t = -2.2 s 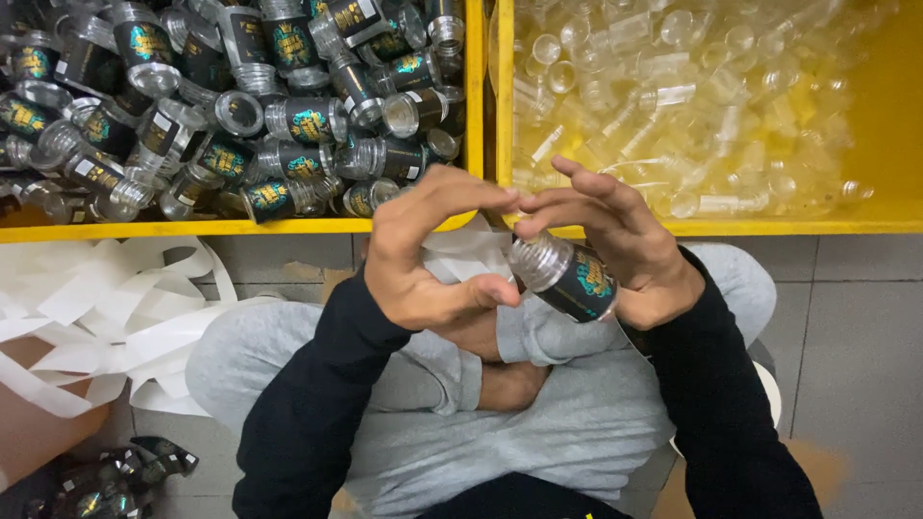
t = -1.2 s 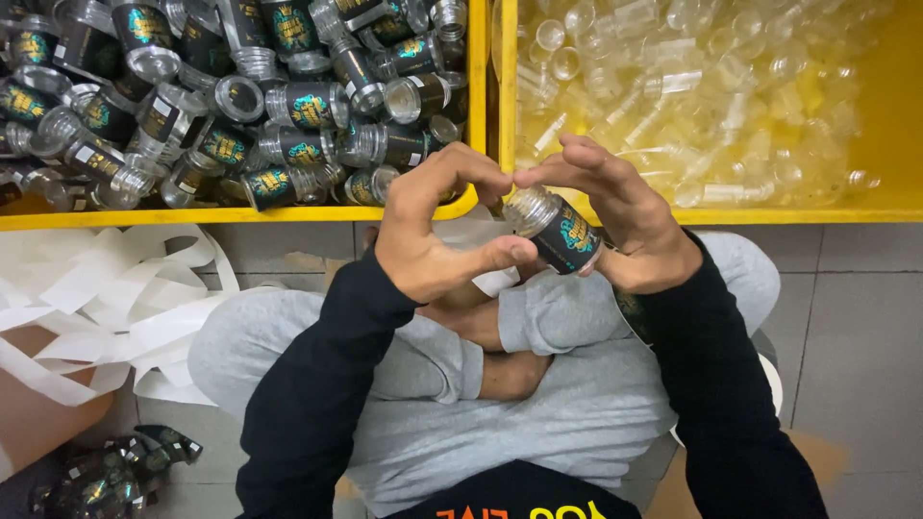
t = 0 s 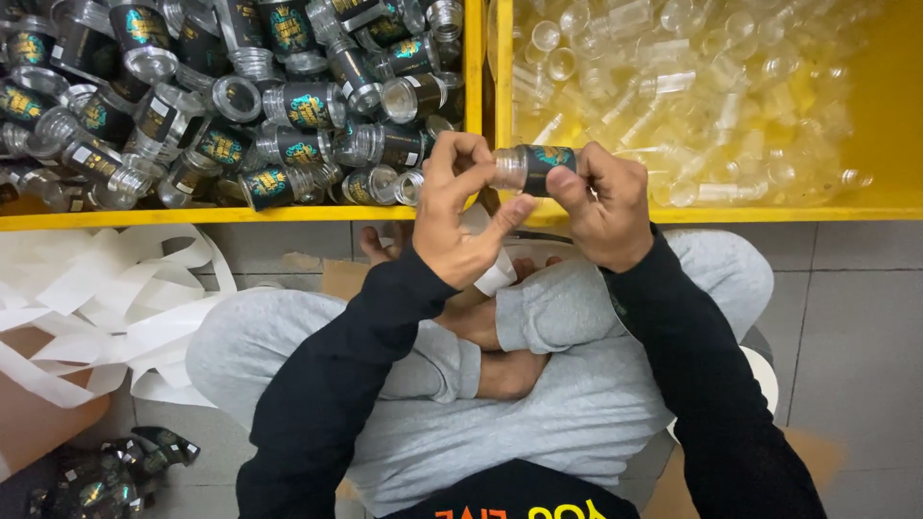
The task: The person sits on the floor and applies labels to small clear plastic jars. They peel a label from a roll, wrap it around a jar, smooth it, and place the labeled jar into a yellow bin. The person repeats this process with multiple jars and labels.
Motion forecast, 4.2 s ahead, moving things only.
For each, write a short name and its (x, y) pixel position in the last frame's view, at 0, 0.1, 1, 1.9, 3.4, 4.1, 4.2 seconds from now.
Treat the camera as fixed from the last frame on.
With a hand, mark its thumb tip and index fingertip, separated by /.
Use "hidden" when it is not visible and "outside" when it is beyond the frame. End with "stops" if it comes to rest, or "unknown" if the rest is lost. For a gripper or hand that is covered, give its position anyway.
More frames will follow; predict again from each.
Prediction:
clear jar with black label: (537, 169) (532, 171) (522, 175) (520, 174) (497, 201) (511, 200) (511, 200)
left hand: (533, 195)/(521, 189) (537, 203)/(512, 193) (525, 194)/(511, 200) (526, 199)/(520, 198) (524, 224)/(499, 200) (508, 222)/(512, 207) (518, 226)/(513, 202)
right hand: (558, 166)/(584, 198) (546, 175)/(576, 202) (539, 190)/(566, 209) (547, 208)/(556, 200) (513, 236)/(515, 186) (519, 230)/(527, 177) (518, 232)/(528, 175)

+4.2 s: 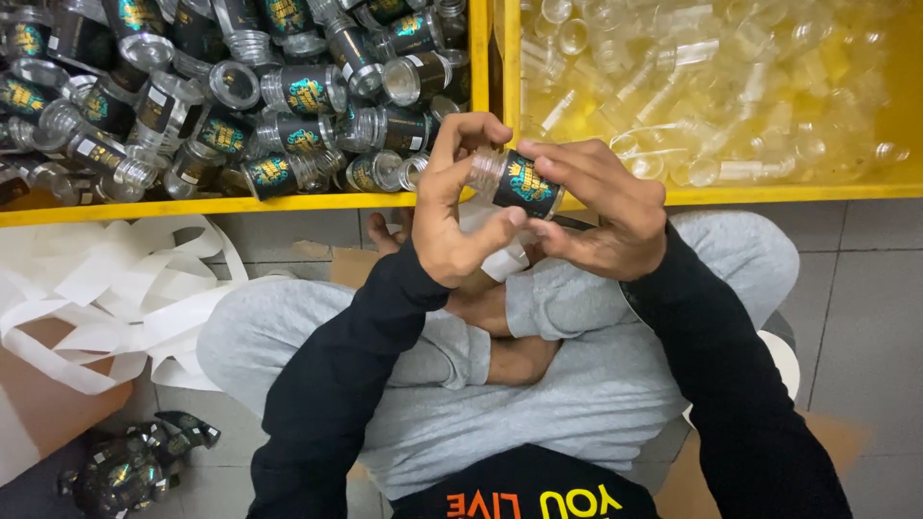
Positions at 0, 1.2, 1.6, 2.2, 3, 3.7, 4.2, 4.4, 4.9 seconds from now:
clear jar with black label: (518, 185) (521, 187) (524, 186) (512, 194) (503, 189) (518, 182) (534, 170) (536, 175) (529, 177)
left hand: (525, 213)/(520, 185) (521, 198)/(523, 197) (508, 193)/(528, 176) (526, 215)/(516, 198) (532, 218)/(516, 193) (526, 195)/(519, 199) (530, 187)/(534, 148) (535, 185)/(530, 127) (527, 201)/(541, 178)
right hand: (525, 218)/(536, 158) (527, 221)/(536, 164) (529, 219)/(537, 161) (524, 231)/(529, 175) (522, 221)/(519, 181) (528, 220)/(535, 167) (540, 202)/(578, 201) (556, 187)/(582, 212) (556, 203)/(564, 201)

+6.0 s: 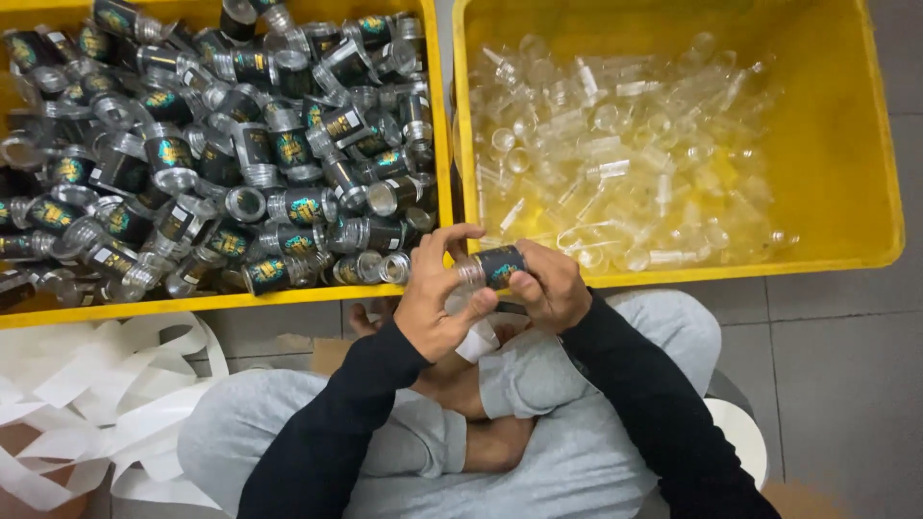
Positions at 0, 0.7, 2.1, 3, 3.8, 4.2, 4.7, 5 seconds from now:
clear jar with black label: (492, 268) (488, 271) (484, 257) (483, 256) (244, 101) (250, 146) stops
strip of labels on white backing: (508, 314) (508, 314) (508, 314) (508, 314) (508, 314) (508, 314) (519, 300) (528, 303)
left hand: (502, 295)/(493, 282) (496, 293)/(488, 289) (488, 273)/(484, 277) (483, 270)/(491, 269) (300, 195)/(232, 155) (375, 215)/(342, 172) (480, 301)/(476, 273) (481, 290)/(491, 264)
right hand: (513, 273)/(512, 280) (497, 304)/(509, 289) (498, 277)/(518, 281) (497, 279)/(515, 280) (492, 271)/(501, 276) (497, 258)/(507, 261) (504, 239)/(515, 238) (506, 240)/(517, 242)

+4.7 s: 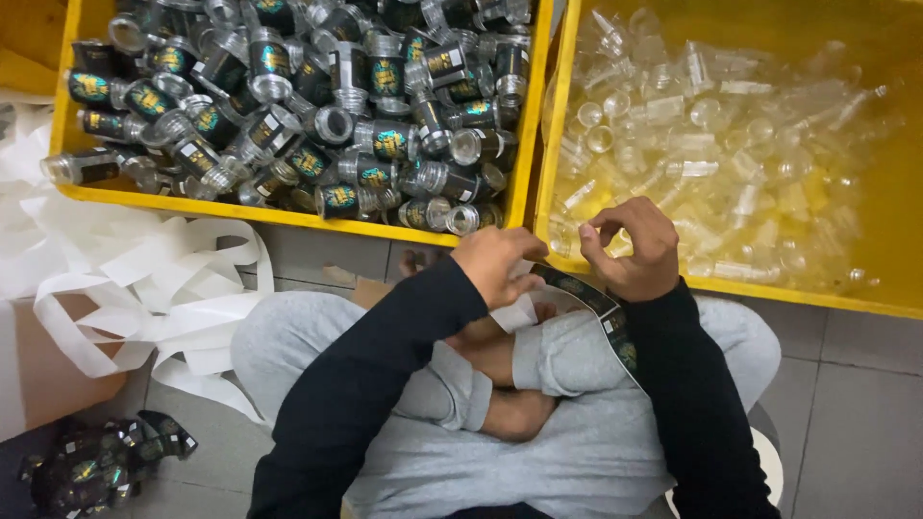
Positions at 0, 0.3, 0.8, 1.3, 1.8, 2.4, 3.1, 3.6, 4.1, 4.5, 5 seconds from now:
strip of labels on white backing: (580, 290) (585, 295) (573, 303) (572, 311) (575, 236) (555, 258) (573, 267) (568, 272) (565, 274) (557, 253) (555, 240)
single black label: hidden hidden (567, 301) (551, 292) (519, 219) (527, 222) (568, 241) (543, 239) (535, 241) (518, 224) (461, 198)
left hand: (539, 283)/(541, 253) (537, 272)/(556, 248) (517, 308)/(551, 259) (497, 281)/(534, 245) (428, 227)/(449, 192) (514, 293)/(527, 187) (555, 281)/(564, 209) (546, 270)/(557, 210) (540, 265)/(549, 218) (499, 213)/(523, 200) (415, 178)/(449, 155)
right hand: (582, 224)/(594, 225) (583, 226)/(594, 230) (583, 222)/(593, 225) (574, 333)/(567, 308) (603, 285)/(585, 274) (560, 240)/(547, 240) (563, 227)/(561, 244) (548, 229)/(553, 251) (546, 237)/(545, 245) (556, 231)/(558, 243) (546, 223)/(550, 239)

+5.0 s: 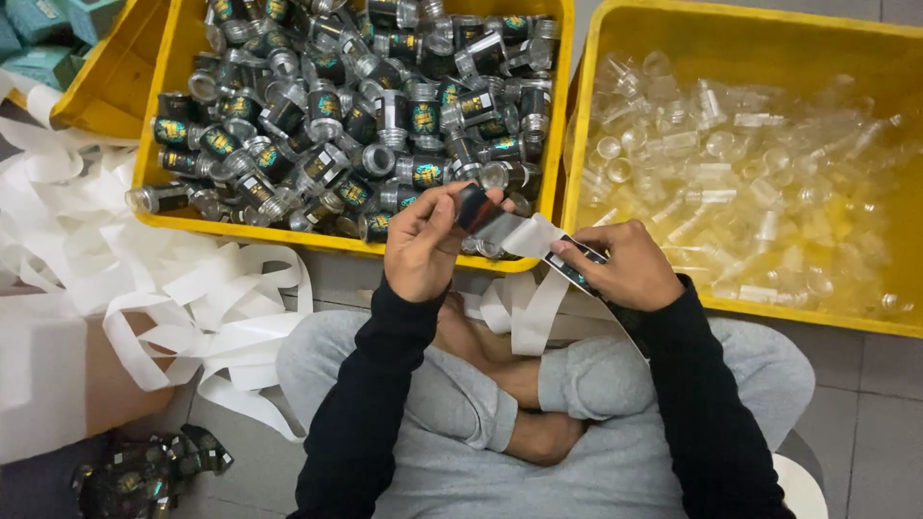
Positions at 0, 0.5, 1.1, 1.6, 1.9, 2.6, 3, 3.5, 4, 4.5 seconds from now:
strip of labels on white backing: (574, 265) (584, 263) (570, 261) (603, 301) stops
single black label: (485, 215) (459, 207) (420, 198) (398, 237) (401, 245) (402, 235) (402, 237) (407, 242) (453, 311) (558, 432)
left hand: (445, 197)/(475, 179) (394, 185)/(424, 161) (347, 198)/(394, 145) (345, 220)/(388, 175) (344, 231)/(375, 176) (362, 230)/(377, 173) (366, 228)/(382, 175) (369, 226)/(388, 175) (400, 276)/(426, 217) (527, 447)/(560, 343)
right hand: (563, 243)/(567, 259) (569, 246)/(573, 253) (561, 248)/(567, 252) (664, 199)/(679, 182) (634, 218)/(655, 201) (628, 237)/(649, 227) (624, 220)/(653, 212) (643, 195)/(643, 212) (649, 192)/(651, 195) (640, 194)/(635, 197)

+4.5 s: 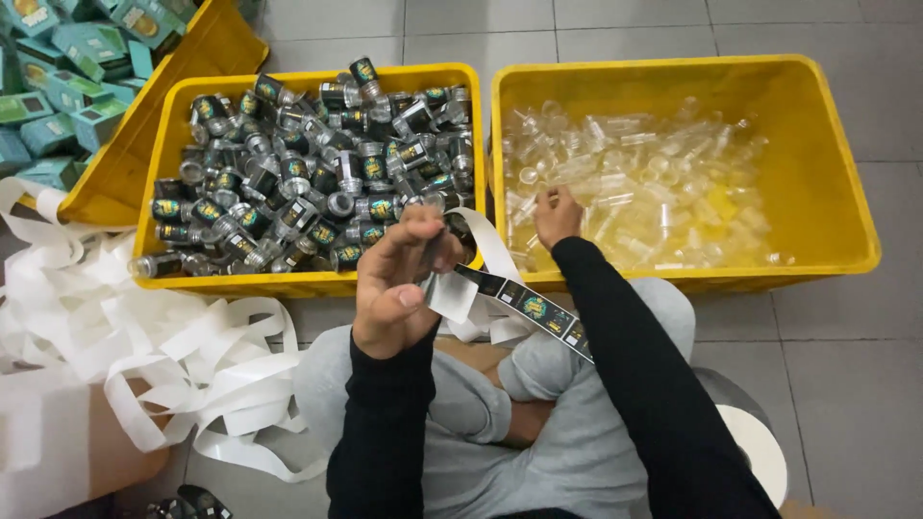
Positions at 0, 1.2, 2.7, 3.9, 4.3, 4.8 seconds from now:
single black label: (446, 285) (450, 270) (324, 318) (423, 277) (441, 273) (448, 270)
clear unlabeled jar: (552, 199) (480, 217) (361, 249) (478, 263) (492, 257) (497, 285)
left hand: (427, 298)/(435, 228) (475, 292)/(450, 259) (337, 329)/(309, 307) (437, 300)/(418, 268) (460, 296)/(440, 266) (464, 299)/(449, 270)
right hand: (541, 195)/(540, 199) (517, 235)/(521, 240) (345, 269)/(349, 233) (483, 321)/(489, 220) (490, 306)/(491, 216) (511, 332)/(513, 237)

